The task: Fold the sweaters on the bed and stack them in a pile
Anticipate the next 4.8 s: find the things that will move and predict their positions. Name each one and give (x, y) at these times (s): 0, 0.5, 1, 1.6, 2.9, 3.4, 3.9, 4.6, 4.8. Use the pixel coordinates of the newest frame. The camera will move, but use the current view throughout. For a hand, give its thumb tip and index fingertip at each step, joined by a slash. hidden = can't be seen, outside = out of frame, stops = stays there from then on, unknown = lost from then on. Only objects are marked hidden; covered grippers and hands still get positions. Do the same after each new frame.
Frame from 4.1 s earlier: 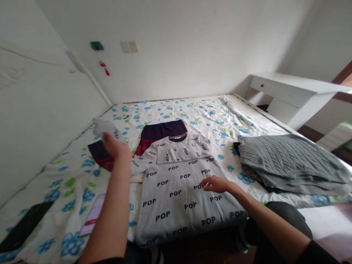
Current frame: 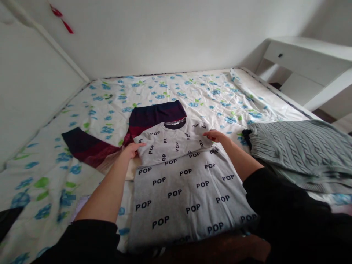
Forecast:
gray POP print sweater: (184, 182) (182, 159) (188, 189) (188, 186) (189, 177) stops
right hand: (203, 134)/(206, 133) (226, 136)/(227, 131) (230, 172)/(225, 168) (222, 165)/(224, 158) (224, 165)/(225, 160) (226, 166)/(226, 163) (226, 166)/(226, 163) (226, 159)/(226, 158) (227, 162)/(227, 160)

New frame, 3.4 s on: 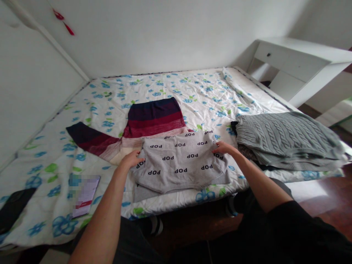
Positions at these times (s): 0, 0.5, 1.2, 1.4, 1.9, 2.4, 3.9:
right hand: (214, 153)/(214, 151) (214, 153)/(214, 151) (214, 147)/(214, 146) (215, 150)/(215, 148) (208, 137)/(210, 142) (209, 137)/(210, 133) (204, 183)/(200, 180)

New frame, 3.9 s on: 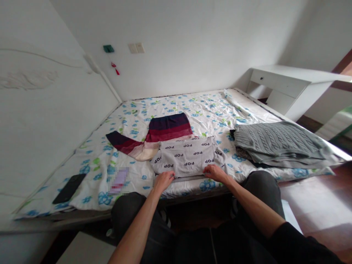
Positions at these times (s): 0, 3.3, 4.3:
gray POP print sweater: (188, 158) (193, 172) (193, 169)
left hand: (172, 178)/(175, 177) (160, 148)/(155, 145) (169, 159)/(166, 153)
right hand: (207, 176)/(204, 174) (215, 145)/(218, 140) (213, 153)/(216, 146)

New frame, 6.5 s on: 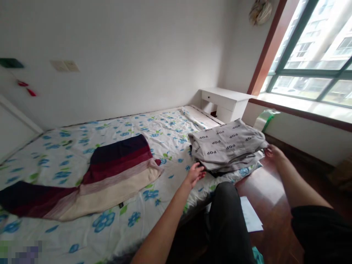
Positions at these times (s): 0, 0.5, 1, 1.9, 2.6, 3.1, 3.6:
gray POP print sweater: (228, 144) (229, 153) stops
burgundy, navy and cream striped sweater: (118, 173) (118, 173) (118, 175) (122, 240) hidden hidden (139, 185)
left hand: (205, 166)/(200, 163) (116, 212)/(115, 210) (99, 216)/(104, 208) outside unknown

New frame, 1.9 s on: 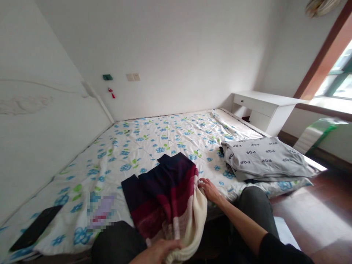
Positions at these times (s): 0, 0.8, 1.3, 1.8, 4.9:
burgundy, navy and cream striped sweater: (168, 202) hidden hidden (176, 167) (181, 186)

